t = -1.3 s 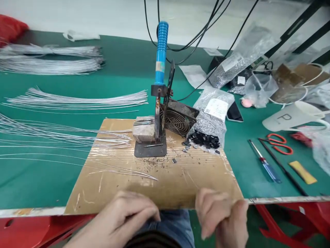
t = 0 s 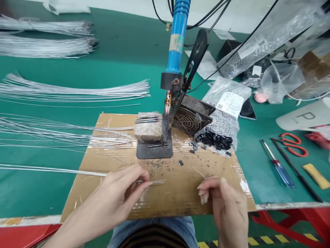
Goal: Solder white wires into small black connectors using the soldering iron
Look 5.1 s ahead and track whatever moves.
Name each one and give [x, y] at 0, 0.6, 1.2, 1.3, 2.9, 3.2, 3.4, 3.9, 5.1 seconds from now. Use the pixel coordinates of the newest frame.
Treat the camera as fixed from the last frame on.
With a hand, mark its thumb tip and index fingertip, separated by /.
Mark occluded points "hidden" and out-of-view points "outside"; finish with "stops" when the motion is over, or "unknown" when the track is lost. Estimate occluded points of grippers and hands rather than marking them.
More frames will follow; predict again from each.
pair of white wires: [70, 172] [67, 171] [67, 168] [66, 168] [84, 175] [83, 174] [83, 174] [81, 174] [82, 171]
thin solder wire: [203, 176] [202, 198] [186, 197] [185, 197] [203, 192] [204, 191] [206, 191] [210, 183] [193, 181]
small black connector: [181, 163] [181, 163] [181, 163] [181, 163] [183, 160] [183, 159] [182, 160] [182, 162] [164, 168]
left hand: [144, 181]/[145, 186] [142, 186]/[144, 191] [146, 190]/[145, 200] [147, 189]/[145, 201] [156, 173]/[156, 177] [154, 172]/[155, 176] [154, 171]/[154, 175] [155, 168]/[156, 174] [160, 169]/[159, 177]
right hand: [220, 181]/[200, 188] [181, 179]/[173, 186] [157, 191]/[158, 197] [158, 190]/[160, 199] [185, 161]/[185, 161] [186, 161]/[184, 158] [185, 162]/[181, 162] [184, 161]/[182, 160] [166, 166]/[164, 166]

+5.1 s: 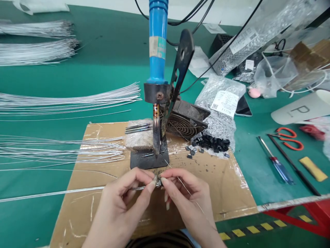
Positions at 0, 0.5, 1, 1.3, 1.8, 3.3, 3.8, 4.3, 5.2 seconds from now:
pair of white wires: [72, 191] [71, 190] [70, 191] [70, 188] [69, 180] [67, 174] stops
thin solder wire: [192, 196] [191, 197] [191, 199] [193, 196] [191, 192] [188, 190] [188, 190] [188, 191] [186, 194]
small black connector: [161, 182] [160, 182] [161, 182] [162, 176] [160, 163] [158, 159] stops
left hand: [156, 185]/[156, 194] [157, 183]/[157, 193] [156, 181]/[155, 189] [155, 177]/[154, 185] [152, 167]/[152, 173] [152, 160]/[152, 163] stops
right hand: [162, 181]/[160, 180] [161, 181]/[159, 181] [173, 177]/[163, 173] [182, 176]/[178, 162] [175, 172]/[177, 185] [169, 174]/[174, 182] [169, 173]/[174, 182] [168, 174]/[173, 183] [168, 175]/[172, 184]

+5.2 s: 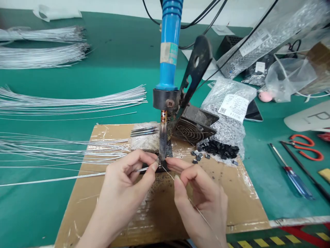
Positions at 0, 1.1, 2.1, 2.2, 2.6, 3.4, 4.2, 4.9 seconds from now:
pair of white wires: [72, 177] [68, 178] [67, 178] stops

